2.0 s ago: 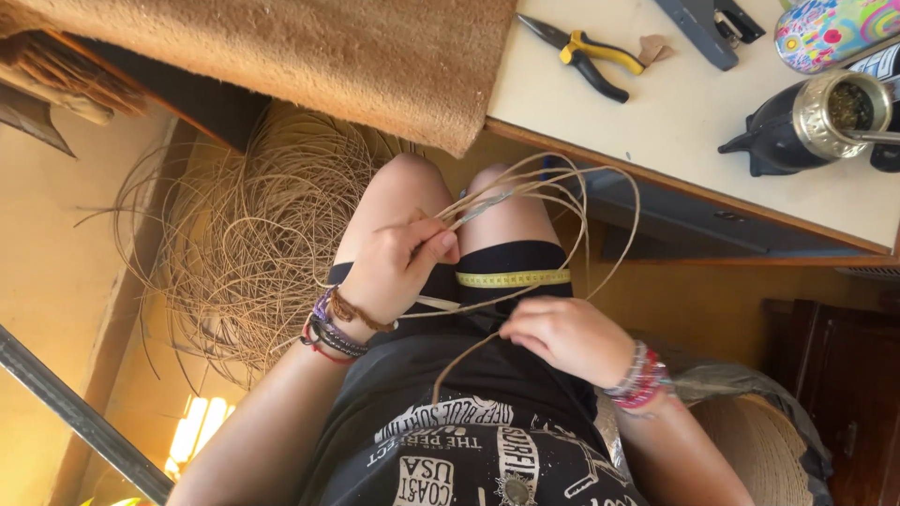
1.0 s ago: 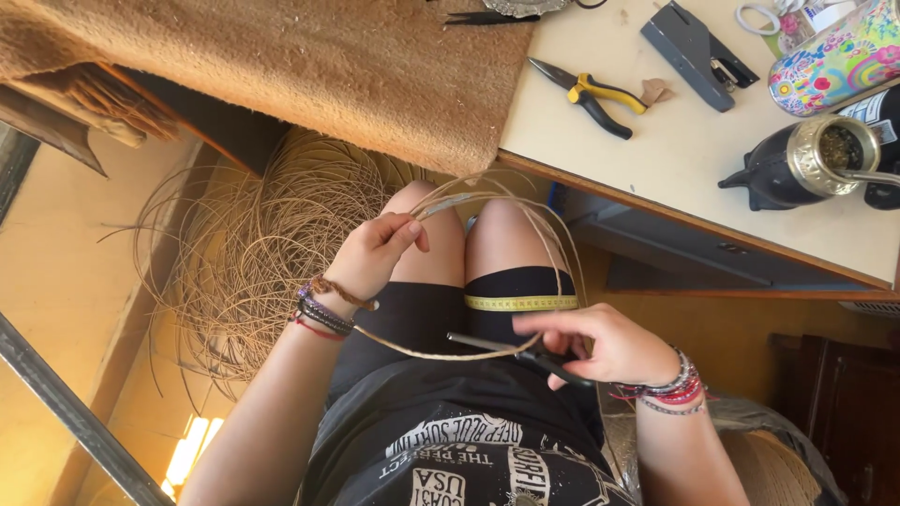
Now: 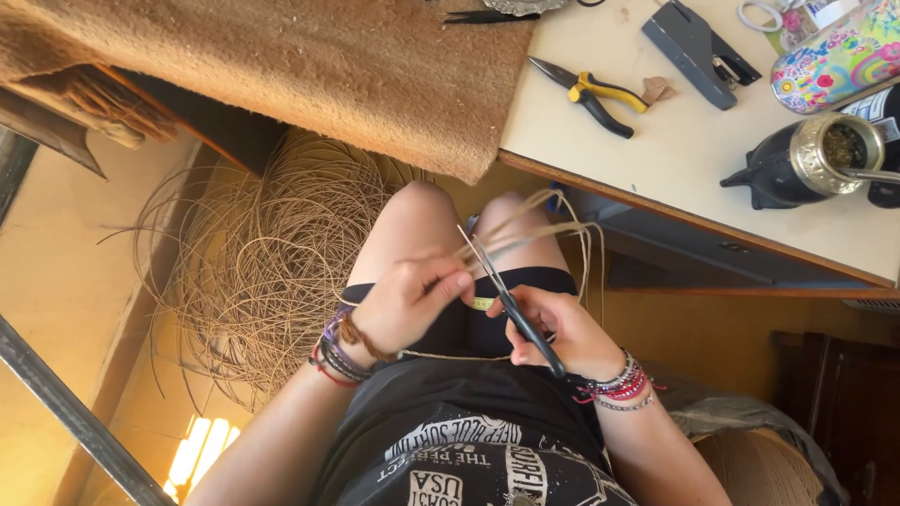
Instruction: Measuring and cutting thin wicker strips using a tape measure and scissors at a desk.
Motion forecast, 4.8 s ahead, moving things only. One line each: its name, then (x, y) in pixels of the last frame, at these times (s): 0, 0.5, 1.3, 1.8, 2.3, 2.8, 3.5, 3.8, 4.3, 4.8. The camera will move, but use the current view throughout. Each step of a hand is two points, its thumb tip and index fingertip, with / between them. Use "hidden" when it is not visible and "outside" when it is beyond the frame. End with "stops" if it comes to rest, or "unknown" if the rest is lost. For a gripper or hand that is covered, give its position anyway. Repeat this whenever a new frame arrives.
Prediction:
black-handled scissors: (506, 299) (502, 308) (507, 316) (585, 303) (574, 315) (542, 297) (548, 285) (522, 286) (397, 278) (355, 266)
looped bunch of wicker strips: (513, 239) (512, 260) (507, 256) (492, 244) (502, 250) (522, 275) (474, 231) (437, 217) (332, 226) (339, 244)
long thin wicker strand: (602, 274) (593, 274) (605, 276) (606, 269) (600, 271) (619, 273) (599, 268) (562, 255) (431, 219) (442, 215)
left hand: (469, 276)/(471, 296) (467, 286)/(492, 252) (471, 323)/(507, 287) (447, 320)/(479, 282) (447, 332)/(480, 295) (461, 357)/(495, 327) (416, 268)/(434, 263) (359, 249)/(384, 247) (236, 248)/(254, 248) (187, 257)/(194, 247)
right hand: (504, 365)/(493, 316) (500, 362)/(496, 332) (503, 368)/(501, 344) (604, 357)/(567, 338) (587, 368)/(568, 349) (544, 354)/(529, 323) (539, 330)/(536, 309) (519, 336)/(517, 313) (414, 327)/(405, 301) (370, 308)/(366, 286)

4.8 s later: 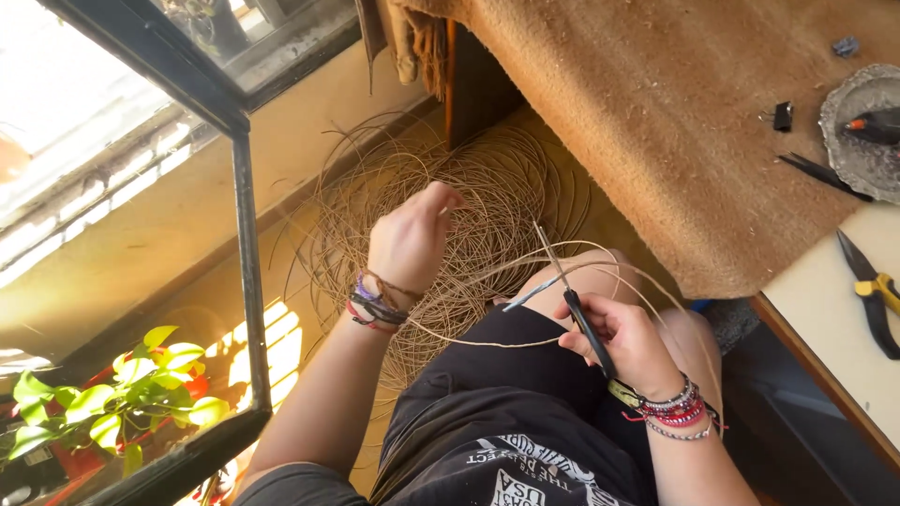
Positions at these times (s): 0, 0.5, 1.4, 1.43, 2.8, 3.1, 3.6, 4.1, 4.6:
black-handled scissors: (571, 298) (613, 345) (751, 473) (776, 462) (725, 394) (675, 347) (681, 358) (634, 351) (735, 332)
looped bunch of wicker strips: (562, 270) (644, 312) (672, 353) (670, 352) (505, 216) hidden hidden hidden hidden
long thin wicker strand: (682, 309) (754, 377) (773, 373) (774, 373) (639, 358) (603, 324) (641, 339) (603, 302) (689, 412)
left hand: (452, 207)/(458, 201) (619, 334)/(606, 346) (686, 422)/(719, 409) (680, 422)/(712, 411) (497, 215)/(477, 215) (440, 206)/(435, 193) (528, 237)/(552, 238) (605, 289)/(621, 303) (654, 335)/(676, 344)
right hand: (557, 340)/(559, 317) (590, 392)/(598, 358) (706, 495)/(725, 466) (719, 483)/(745, 456) (676, 399)/(698, 384) (641, 359)/(660, 345) (667, 373)/(694, 360) (620, 373)/(642, 362) (725, 377)/(763, 358)

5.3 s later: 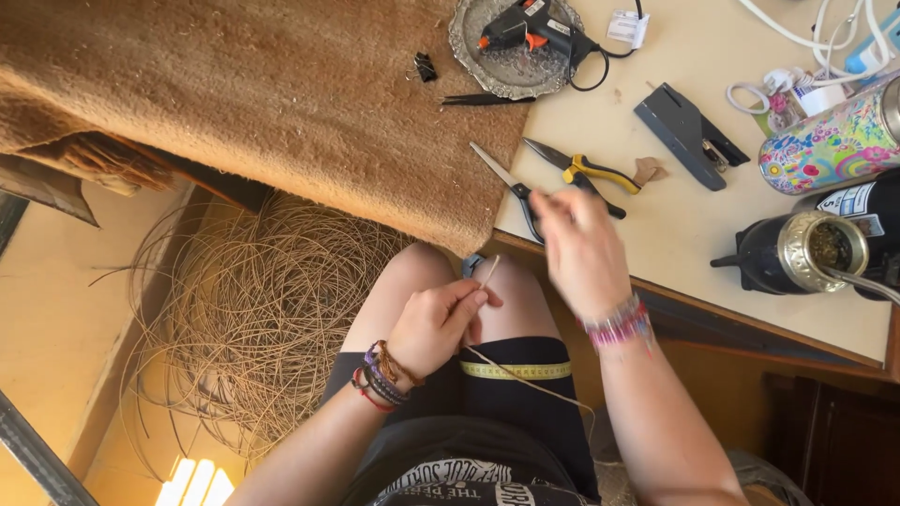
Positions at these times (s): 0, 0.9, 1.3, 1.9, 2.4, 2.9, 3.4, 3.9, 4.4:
long thin wicker strand: (513, 377) (558, 311) (620, 296) (630, 292) (590, 312) (475, 391) (516, 405) (626, 459) (776, 412)
left hand: (481, 293)/(493, 308) (491, 394)/(473, 390) (398, 332)/(402, 334) (399, 338)/(406, 340) (426, 333)/(417, 355) (448, 367)/(450, 364) (503, 373)/(506, 336) (637, 419)/(641, 404) (711, 463)/(725, 436)
right hand: (548, 219)/(535, 197) (523, 352)/(492, 362) (697, 350)/(683, 372) (709, 371)/(693, 367) (670, 368)/(652, 392) (536, 376)/(510, 404) (555, 376)/(538, 378) (659, 472)/(644, 454) (744, 447)/(764, 436)

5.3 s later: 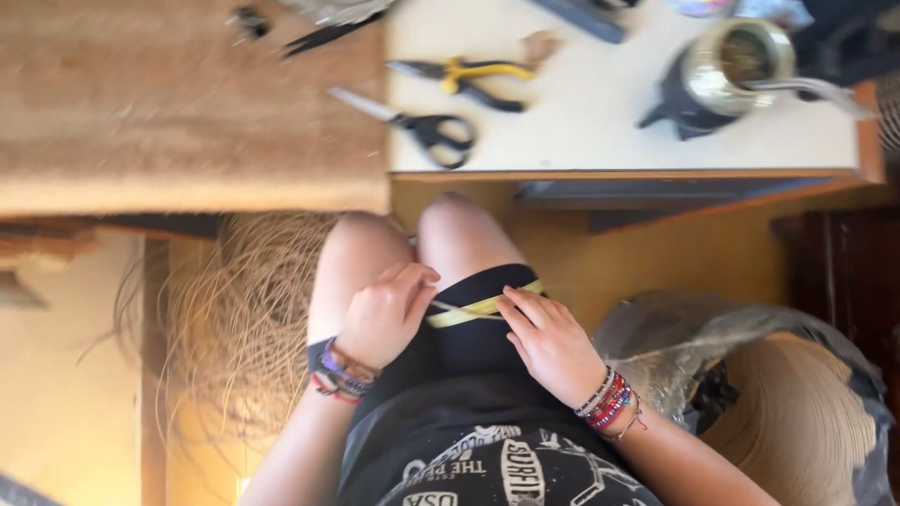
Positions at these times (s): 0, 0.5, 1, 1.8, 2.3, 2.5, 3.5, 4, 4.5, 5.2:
yellow tape measure: (478, 308) (479, 287) (501, 276) (444, 308) (427, 311) (426, 302) (397, 308) (460, 323) (449, 296) (447, 310)
long thin wicker strand: (464, 309) (450, 276) (418, 288) (341, 349) (328, 355) (332, 351) (355, 328) (419, 344) (412, 317) (407, 333)
left hand: (438, 290)/(438, 282) (447, 305)/(442, 292) (457, 302)/(455, 292) (329, 347)/(336, 340) (324, 383)/(315, 361) (311, 376)/(296, 358) (225, 315)/(189, 306) (408, 346)/(392, 342) (388, 380)/(374, 321) (400, 355)/(393, 338)
right hand: (512, 333)/(500, 299) (464, 282)/(467, 278) (461, 298)/(459, 301) (369, 343)/(378, 350) (389, 350)/(405, 364) (389, 352)/(405, 364) (495, 323)/(494, 336) (446, 333)/(442, 341) (505, 303)/(504, 317) (447, 331)/(435, 327)

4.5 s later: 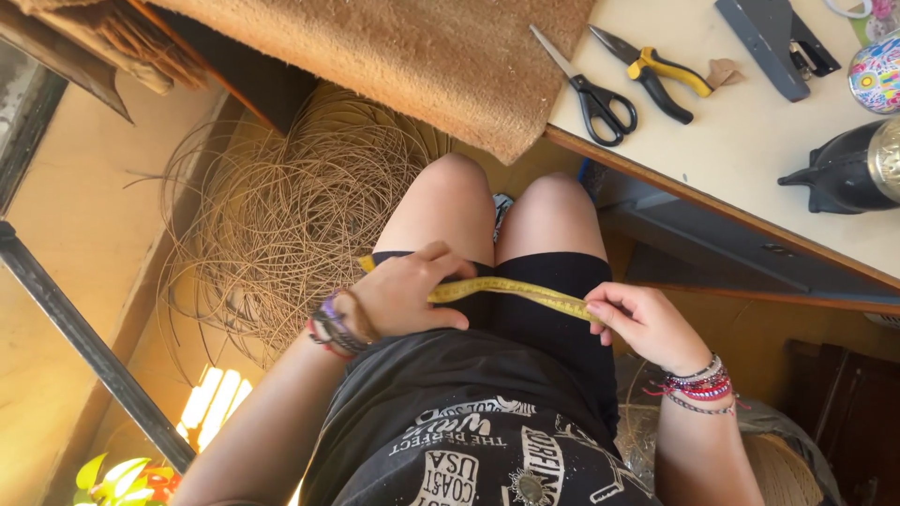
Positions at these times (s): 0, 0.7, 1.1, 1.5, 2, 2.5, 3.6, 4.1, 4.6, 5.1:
yellow tape measure: (503, 285) (494, 298) (503, 248) (469, 255) (472, 256) (449, 246) (495, 284) (534, 335) (525, 310) (555, 341)
long thin wicker strand: (503, 282) (494, 295) (503, 252) (470, 251) (473, 252) (449, 243) (495, 281) (538, 328) (526, 301) (556, 334)
left hand: (473, 328)/(469, 271) (489, 310)/(478, 295) (417, 245)/(422, 239) (415, 216)/(422, 231) (415, 206)/(419, 232) (333, 175)/(346, 179) (415, 258)/(397, 255) (534, 315)/(525, 302) (452, 288)/(436, 283) (550, 334)/(539, 316)
right hand: (592, 304)/(584, 317) (531, 308)/(519, 301) (585, 295)/(563, 294) (548, 306)/(533, 307) (544, 308)/(531, 306) (574, 308)/(564, 321) (600, 315)/(589, 324) (560, 334)/(554, 342) (630, 336)/(619, 336) (575, 341)/(572, 341)

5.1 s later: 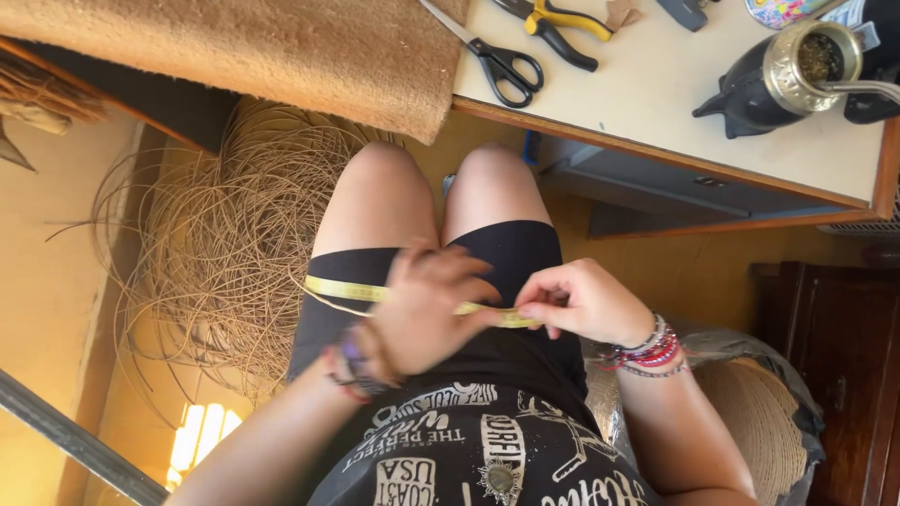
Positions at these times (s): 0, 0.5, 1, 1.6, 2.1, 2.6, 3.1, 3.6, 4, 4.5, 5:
yellow tape measure: (503, 318) (497, 301) (495, 301) (492, 303) (394, 289) (360, 296) stops
long thin wicker strand: (503, 311) (498, 293) (497, 292) (493, 296) (542, 290) (483, 233) (475, 244) (425, 223) (505, 298) (449, 245) (445, 248)
left hand: (496, 312)/(484, 296) (436, 299)/(423, 299) (415, 300)/(400, 307) (428, 310)/(412, 316) (539, 299)/(524, 297) (483, 239)/(495, 256) (495, 261)/(503, 236) (248, 157)/(267, 142) (515, 301)/(492, 229) (351, 269)/(333, 245) (371, 265)/(356, 274)
right hand: (524, 314)/(521, 315) (584, 299)/(573, 296) (582, 299)/(572, 293) (577, 293)/(570, 288) (549, 294)/(544, 292) (494, 244)/(474, 266) (482, 250)/(470, 286) (569, 267)/(555, 280) (520, 295)/(515, 300) (607, 279)/(593, 286) (585, 269)/(578, 270)

